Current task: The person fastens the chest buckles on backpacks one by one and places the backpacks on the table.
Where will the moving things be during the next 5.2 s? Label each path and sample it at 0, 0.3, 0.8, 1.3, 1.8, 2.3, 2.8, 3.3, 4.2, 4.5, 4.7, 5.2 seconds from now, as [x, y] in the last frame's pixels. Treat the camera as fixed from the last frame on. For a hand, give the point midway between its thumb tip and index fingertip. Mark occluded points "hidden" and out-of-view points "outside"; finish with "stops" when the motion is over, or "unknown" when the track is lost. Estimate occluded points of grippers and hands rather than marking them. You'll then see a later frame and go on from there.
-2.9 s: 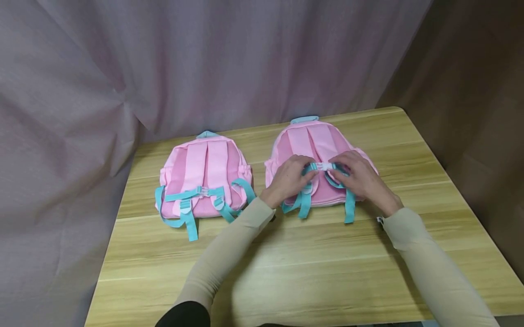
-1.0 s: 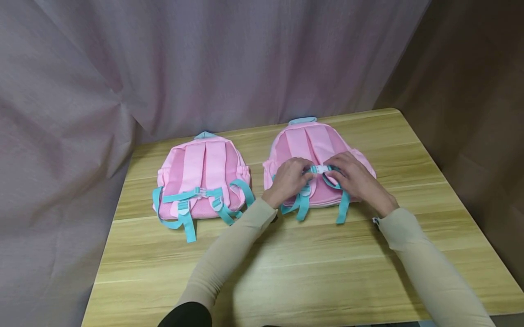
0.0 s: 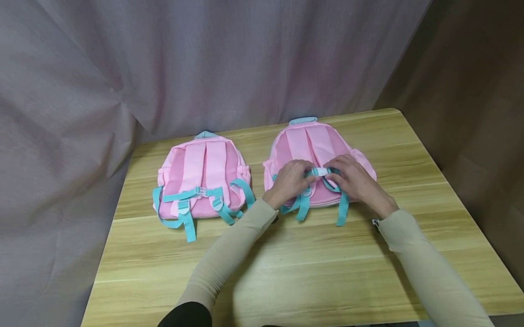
left hand: [325, 175] [326, 175] [316, 172] [296, 174] [262, 178] [226, 180] [212, 186] [207, 186] [202, 185] stops
right hand: [333, 172] [334, 172] [326, 169] [306, 169] [270, 179] [241, 185] [225, 190] [216, 190] [218, 194] [215, 190] [214, 188] [215, 185]

